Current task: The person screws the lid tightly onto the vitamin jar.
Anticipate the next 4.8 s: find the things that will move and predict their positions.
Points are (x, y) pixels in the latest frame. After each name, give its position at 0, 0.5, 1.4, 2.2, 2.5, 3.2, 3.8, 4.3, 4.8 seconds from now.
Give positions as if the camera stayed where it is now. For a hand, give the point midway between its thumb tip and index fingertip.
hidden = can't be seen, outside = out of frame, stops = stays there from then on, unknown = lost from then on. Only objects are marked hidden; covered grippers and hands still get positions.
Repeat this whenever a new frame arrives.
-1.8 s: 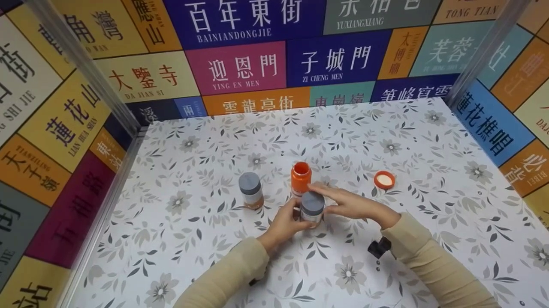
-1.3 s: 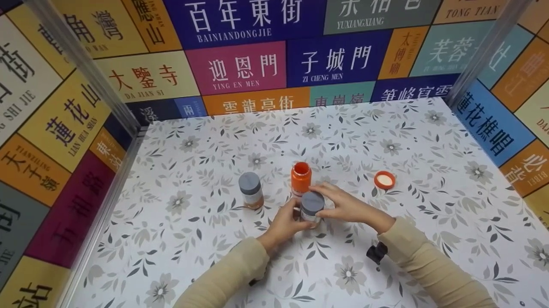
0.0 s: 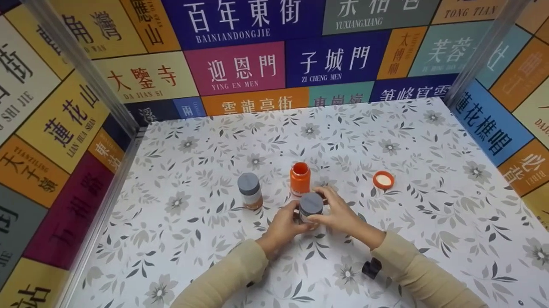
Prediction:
vitamin jar with gray lid: (310, 209) (294, 202) (293, 198) (280, 188) (277, 186) (270, 183) stops
left hand: (316, 212) (292, 206) (314, 221) (306, 199) (303, 198) (298, 198) (305, 176) stops
right hand: (315, 200) (330, 197) (339, 192) (356, 186) (358, 186) (361, 185) (387, 170) stops

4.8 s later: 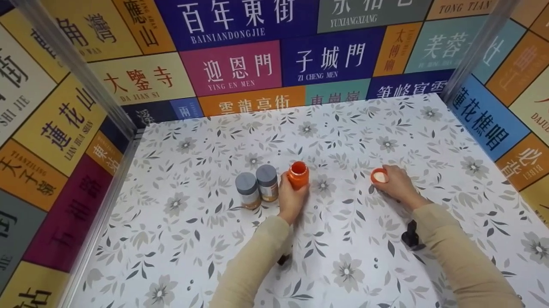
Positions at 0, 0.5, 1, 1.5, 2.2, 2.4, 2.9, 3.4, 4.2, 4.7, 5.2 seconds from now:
orange vitamin jar: (298, 175) (304, 197) (307, 209) (306, 210) (306, 210) stops
orange jar lid: (379, 176) (377, 177) (359, 182) (340, 195) (318, 198) (313, 200) (306, 204) stops
left hand: (306, 175) (310, 196) (313, 209) stops
right hand: (384, 171) (380, 172) (361, 178) (340, 193) (321, 195) (316, 198) (310, 203) (309, 202) (317, 194) (321, 194) (317, 196)

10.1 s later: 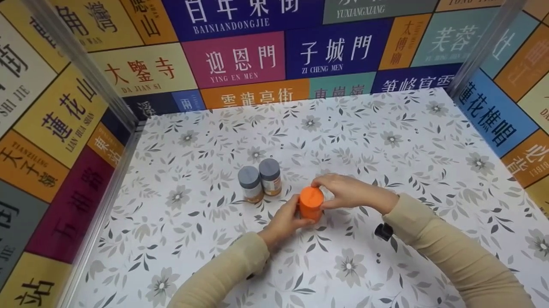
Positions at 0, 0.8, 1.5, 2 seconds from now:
orange vitamin jar: (311, 211) (311, 211) (309, 211) (307, 193)
orange jar lid: (311, 197) (312, 197) (312, 196) (311, 178)
left hand: (317, 205) (317, 204) (317, 204) (302, 206)
right hand: (321, 194) (317, 195) (317, 196) (314, 178)

